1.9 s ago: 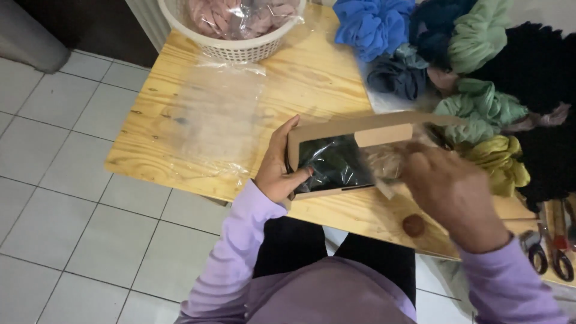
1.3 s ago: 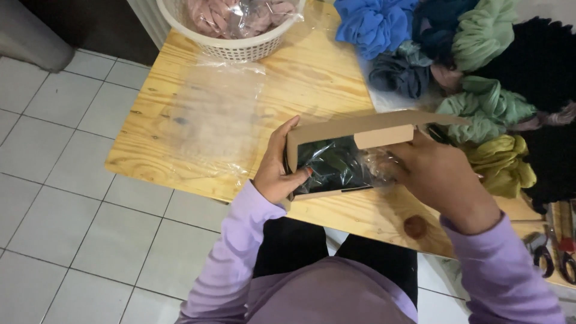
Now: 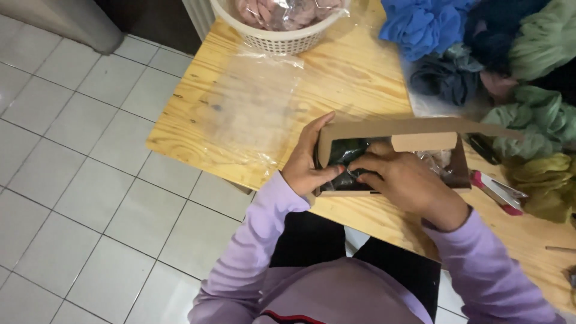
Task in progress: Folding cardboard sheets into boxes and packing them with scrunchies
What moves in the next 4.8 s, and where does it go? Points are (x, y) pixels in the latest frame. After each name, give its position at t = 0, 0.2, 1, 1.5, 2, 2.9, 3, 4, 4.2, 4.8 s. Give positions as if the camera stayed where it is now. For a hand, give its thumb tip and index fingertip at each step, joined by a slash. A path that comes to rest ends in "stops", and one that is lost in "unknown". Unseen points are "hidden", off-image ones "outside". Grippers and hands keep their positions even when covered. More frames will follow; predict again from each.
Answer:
folded brown cardboard box: (394, 157) (394, 156) (396, 158) (403, 151) (401, 144) (404, 140) (404, 141) (394, 147) (394, 142) (400, 138)
bagged beige scrunchie: (434, 162) (434, 162) (432, 167) (457, 163) (457, 163) (457, 163) (457, 163) (431, 157) (430, 152) (430, 149)
bagged dark green scrunchie: (349, 162) (348, 160) (357, 151) stops
left hand: (342, 169)/(331, 112) (341, 166)/(332, 112) (353, 182)/(330, 116) (350, 145)/(341, 106) (351, 141)/(342, 104) (360, 140)/(343, 107) (358, 140)/(343, 108) (420, 209)/(442, 190) (435, 196)/(462, 182) (426, 191)/(460, 180)
right hand: (357, 179)/(349, 165) (354, 179)/(347, 166) (440, 175)/(439, 164) (462, 171)/(467, 163) (487, 151)/(495, 146) (473, 145)/(482, 145) (480, 146)/(494, 133) (508, 148)/(491, 125) (514, 141)/(493, 124) (478, 149)/(482, 138)

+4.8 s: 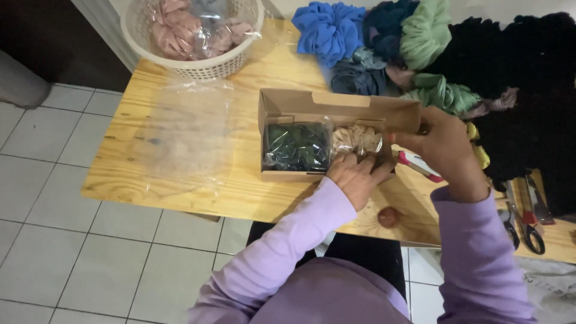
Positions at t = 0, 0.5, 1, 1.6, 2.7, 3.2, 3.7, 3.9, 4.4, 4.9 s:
folded brown cardboard box: (331, 137) (330, 129) (325, 143) (327, 146) (321, 155) (318, 159) stops
left hand: (366, 180)/(390, 163) (373, 179)/(397, 158) (371, 175)/(378, 169) (369, 177)/(375, 172) (276, 194)/(261, 172) (275, 195)/(266, 177) stops
right hand: (392, 134)/(394, 124) (414, 117)/(413, 102) (394, 158)/(398, 127) (400, 174)/(396, 144) (279, 183)/(262, 147) (287, 148)/(251, 162) (276, 142)/(266, 146) (274, 137)/(267, 146) (279, 125)/(270, 144) (285, 116)/(277, 135)

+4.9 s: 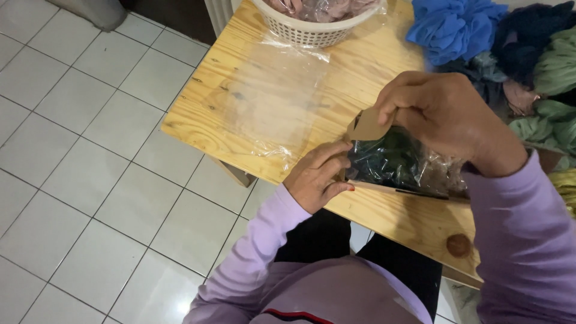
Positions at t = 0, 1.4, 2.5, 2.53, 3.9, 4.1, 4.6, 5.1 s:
folded brown cardboard box: (419, 164) (422, 167) (435, 166) (436, 165) (432, 168) (437, 166) (442, 165) (443, 167)
left hand: (355, 186)/(347, 166) (355, 176)/(354, 160) (364, 180)/(350, 149) (364, 184)/(352, 147) (371, 152)/(359, 122) (373, 158)/(373, 128) (384, 182)/(388, 141) (385, 184)/(388, 142)
right hand: (405, 106)/(389, 124) (392, 115)/(375, 124) (369, 173)/(358, 160) (370, 173)/(357, 158) (496, 205)/(509, 175) (496, 203)/(516, 171) (459, 202)/(472, 178) (461, 203)/(465, 185)

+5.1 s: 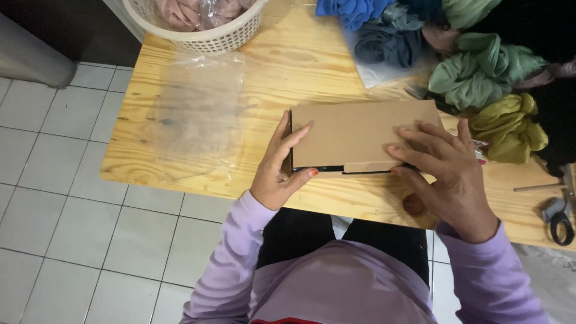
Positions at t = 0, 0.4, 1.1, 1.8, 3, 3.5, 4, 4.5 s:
folded brown cardboard box: (365, 137) (366, 138) (367, 138) (370, 140) (373, 143) (372, 145) (369, 145) (297, 143)
left hand: (316, 170)/(307, 127) (316, 170)/(306, 128) (318, 171)/(308, 128) (302, 173)/(289, 157) (293, 173)/(301, 162) (301, 171)/(298, 163) (295, 170)/(294, 139) (237, 194)/(204, 164)
right hand: (396, 166)/(391, 149) (394, 168)/(389, 152) (382, 163)/(383, 160) (374, 167)/(382, 169) (383, 169)/(363, 168) (407, 191)/(398, 147) (429, 170)/(438, 138) (386, 151)/(390, 92)

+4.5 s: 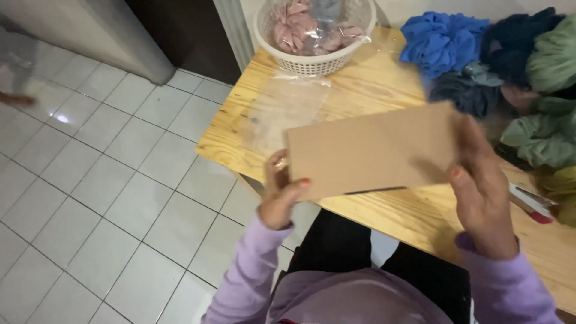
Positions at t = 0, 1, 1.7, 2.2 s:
folded brown cardboard box: (373, 150) (209, 109) (246, 106) (251, 108)
empty clear plastic bags: (285, 119) (281, 124) (312, 125) (317, 127)
left hand: (307, 185)/(285, 155) (189, 140)/(162, 148) (232, 144)/(203, 143) (242, 140)/(207, 123)
right hand: (457, 168)/(470, 121) (237, 129)/(250, 117) (291, 131)/(295, 116) (328, 150)/(331, 131)

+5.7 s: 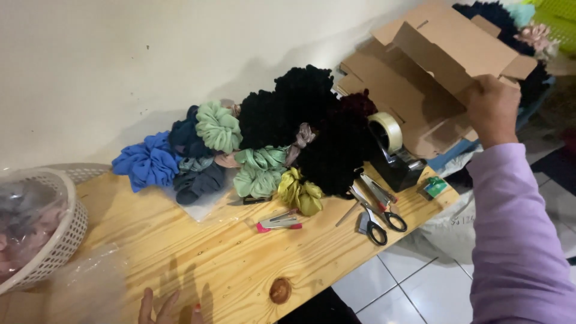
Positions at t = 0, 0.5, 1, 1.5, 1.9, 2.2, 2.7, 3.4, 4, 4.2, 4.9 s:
flat die-cut cardboard sheet: (455, 50) (536, 9) (243, 283) (152, 302) (215, 285) (215, 289) (216, 299) (220, 295) (219, 300) (213, 307) (214, 278)
right hand: (476, 90)/(472, 84) outside (428, 289)/(395, 249) (304, 243)/(291, 214) (300, 200)/(293, 194) (275, 224)/(266, 201) (288, 233)/(279, 207) (281, 235)/(268, 215) (285, 231)/(272, 213) (305, 230)/(287, 222) outside

